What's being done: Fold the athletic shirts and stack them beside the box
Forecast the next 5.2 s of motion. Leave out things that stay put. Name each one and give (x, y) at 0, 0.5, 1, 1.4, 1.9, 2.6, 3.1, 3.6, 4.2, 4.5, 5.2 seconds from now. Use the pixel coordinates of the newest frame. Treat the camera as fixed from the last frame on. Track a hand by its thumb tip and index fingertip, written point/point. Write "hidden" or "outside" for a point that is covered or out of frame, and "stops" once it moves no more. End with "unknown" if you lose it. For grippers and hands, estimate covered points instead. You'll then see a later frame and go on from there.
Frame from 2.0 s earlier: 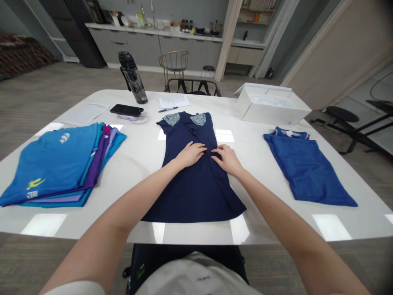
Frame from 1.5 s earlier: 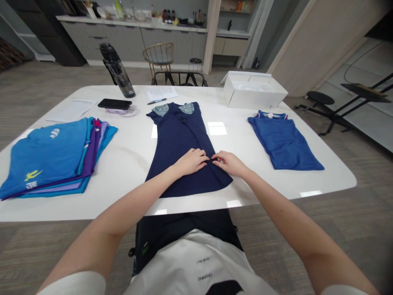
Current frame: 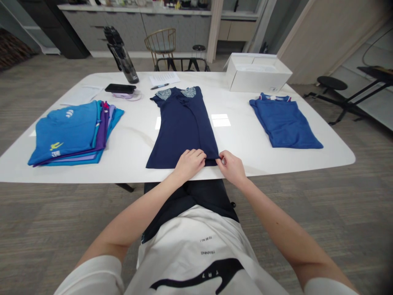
navy athletic shirt with patterned shoulders: (183, 129) (182, 130) (181, 130) (183, 128) (184, 131) (185, 132) (185, 129) (188, 126) (191, 132) stops
left hand: (204, 159)/(205, 159) (196, 163)/(201, 163) (197, 165)/(197, 164) (192, 151)/(194, 153) (166, 113)/(166, 111) (156, 94)/(152, 95) (153, 94)/(153, 97) (180, 78)/(180, 79) (189, 91)/(189, 95) (194, 93)/(195, 94) (182, 119)/(181, 118)
right hand: (218, 159)/(218, 159) (219, 164)/(212, 162) (210, 163)/(210, 164) (203, 147)/(204, 151) (185, 111)/(185, 113) (165, 90)/(165, 91) (162, 93)/(161, 93) (183, 82)/(178, 82) (190, 92)/(190, 89) (196, 89)/(194, 86) (188, 108)/(183, 108)

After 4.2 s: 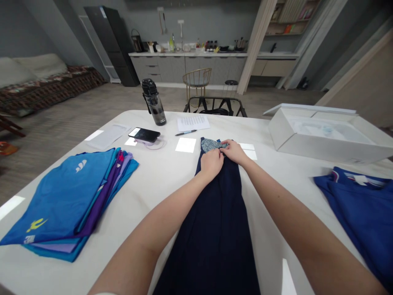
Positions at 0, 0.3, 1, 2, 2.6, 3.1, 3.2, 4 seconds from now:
navy athletic shirt with patterned shoulders: (215, 213) (218, 216) (217, 231) (215, 235) (216, 246) (221, 248) (222, 247) (224, 240)
left hand: (220, 153)/(220, 155) (228, 159)/(228, 158) (205, 204)/(204, 199) (177, 271)/(178, 261) outside outside outside outside
right hand: (221, 149)/(221, 144) (229, 147)/(227, 143) (217, 181)/(209, 179) (194, 235)/(191, 229) (205, 249)/(195, 239) (219, 268)/(211, 267) (221, 270)/(215, 271) (234, 281)/(217, 283)

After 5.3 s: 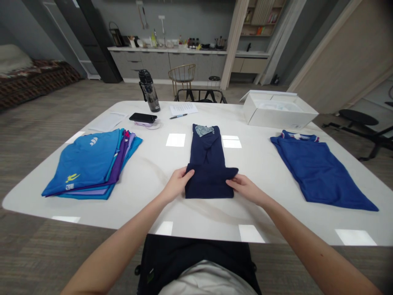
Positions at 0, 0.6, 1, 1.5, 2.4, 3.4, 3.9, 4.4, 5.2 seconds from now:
navy athletic shirt with patterned shoulders: (209, 164) (209, 159) (208, 154) (207, 146) (207, 146) (207, 145) (206, 147) stops
left hand: (196, 170)/(199, 172) (203, 152)/(203, 152) (202, 140)/(202, 140) (199, 120)/(200, 124) (207, 133)/(209, 128) (205, 143)/(207, 137) (206, 150)/(206, 141) (204, 164)/(203, 153) (190, 168)/(196, 165)
right hand: (226, 182)/(222, 179) (219, 158)/(223, 160) (219, 143)/(222, 146) (220, 125)/(219, 130) (210, 127)/(207, 124) (209, 136)/(208, 133) (205, 147)/(208, 139) (207, 159)/(209, 148) (220, 164)/(228, 169)

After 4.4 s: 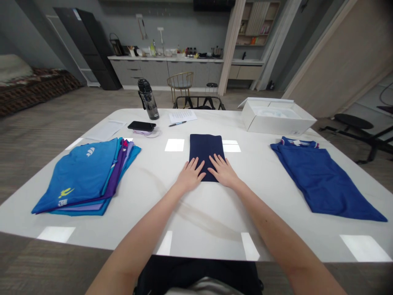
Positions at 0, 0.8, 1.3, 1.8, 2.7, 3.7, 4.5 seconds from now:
navy athletic shirt with patterned shoulders: (206, 157) (207, 158) (207, 164) (206, 166) (220, 168) (281, 173) (353, 175)
left hand: (205, 174)/(204, 162) (191, 179)/(196, 175) (193, 186)/(196, 189) (203, 183)/(206, 177) (217, 187)/(217, 172) unknown
right hand: (208, 168)/(209, 157) (221, 173)/(230, 179) (222, 185)/(234, 186) (217, 166)/(220, 167) (229, 162)/(226, 153) (278, 166)/(270, 155) (353, 169)/(342, 160)

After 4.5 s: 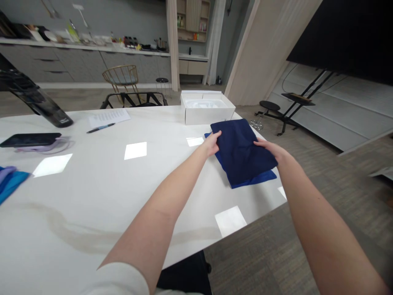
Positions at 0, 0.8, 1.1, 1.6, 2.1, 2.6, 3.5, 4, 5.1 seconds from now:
navy athletic shirt with patterned shoulders: (242, 151) (229, 155) stops
blue gradient marathon shirt: outside outside outside outside outside (101, 156) (141, 167) (137, 170) (122, 182)
left hand: (223, 133)/(224, 131) (145, 174)/(151, 171) (77, 186)/(87, 179) outside outside (155, 169)/(157, 171) (145, 148)/(145, 140) (143, 143)/(144, 144) (114, 155)/(118, 150)
right hand: (251, 145)/(247, 139) (172, 166)/(170, 165) (102, 180)/(100, 180) (121, 170)/(127, 171) (149, 158)/(155, 160) (153, 148)/(155, 150) (141, 182)/(142, 173) (145, 162)/(145, 160) (137, 172)/(144, 172)

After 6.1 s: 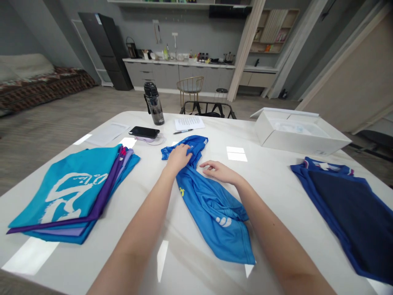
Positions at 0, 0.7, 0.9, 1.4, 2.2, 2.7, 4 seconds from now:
blue gradient marathon shirt: (203, 193) (207, 193) (207, 193) (209, 190) (216, 183) (218, 191) (223, 182)
left hand: (188, 153)/(189, 149) (197, 159)/(197, 151) (199, 158)/(200, 158) (202, 158)/(202, 150) (196, 164)/(190, 148) (194, 164)/(186, 152) (195, 158)/(189, 149)
right hand: (204, 170)/(200, 167) (210, 163)/(210, 162) (208, 161)/(208, 164) (226, 156)/(225, 161) (239, 159)/(239, 152) (228, 162)/(231, 156) (238, 159)/(243, 152)

